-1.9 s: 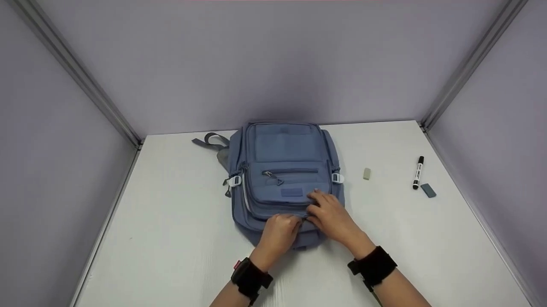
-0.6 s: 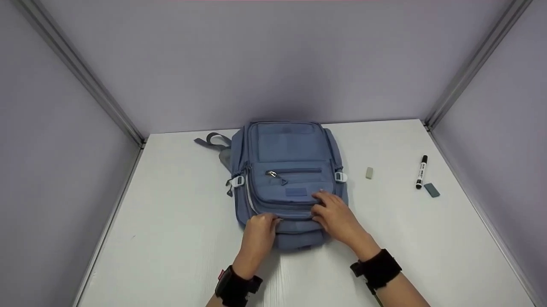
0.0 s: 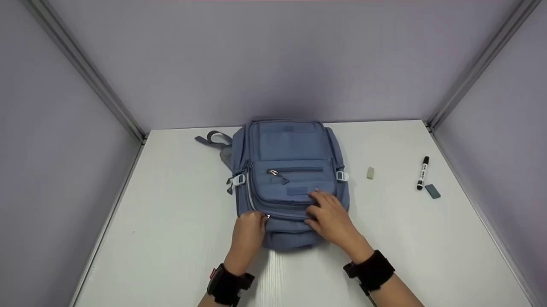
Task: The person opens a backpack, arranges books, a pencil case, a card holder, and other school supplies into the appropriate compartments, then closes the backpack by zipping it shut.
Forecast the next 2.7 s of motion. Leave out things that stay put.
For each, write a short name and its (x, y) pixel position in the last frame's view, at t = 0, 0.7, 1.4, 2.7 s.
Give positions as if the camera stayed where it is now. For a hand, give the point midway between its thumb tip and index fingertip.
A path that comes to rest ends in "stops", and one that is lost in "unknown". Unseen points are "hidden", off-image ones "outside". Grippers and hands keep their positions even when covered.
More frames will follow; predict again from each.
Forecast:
left hand: (264, 219) (255, 217) (243, 206) (237, 182)

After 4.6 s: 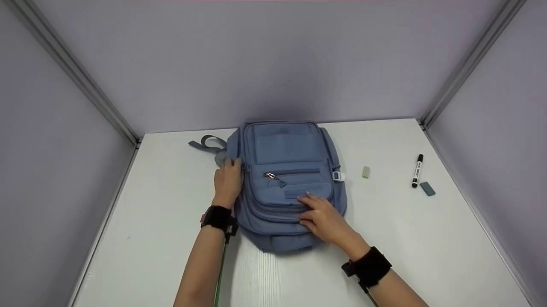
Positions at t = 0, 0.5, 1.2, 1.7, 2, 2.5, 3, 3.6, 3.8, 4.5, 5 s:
left hand: (238, 165) (239, 169) (244, 178) (244, 183) (245, 185) (245, 197) (249, 208) (255, 218) (258, 220) (270, 217) (268, 212)
right hand: (299, 221) (299, 210) (297, 202) stops

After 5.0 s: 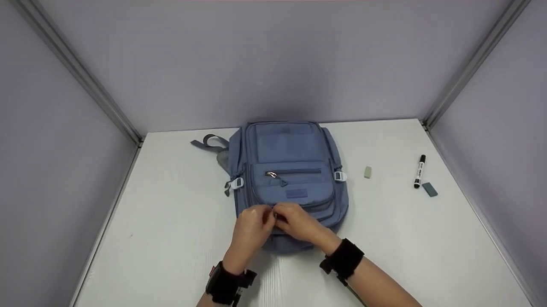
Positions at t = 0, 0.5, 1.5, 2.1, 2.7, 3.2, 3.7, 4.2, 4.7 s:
left hand: (269, 211) (262, 201) (261, 202) (275, 207) stops
right hand: (270, 219) (271, 212) (291, 218) (293, 221) (304, 219) (326, 212) (339, 199) (340, 178) (339, 166)

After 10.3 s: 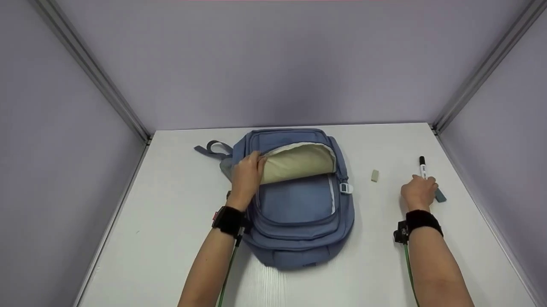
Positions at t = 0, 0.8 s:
black and white marker: (423, 173) (401, 173)

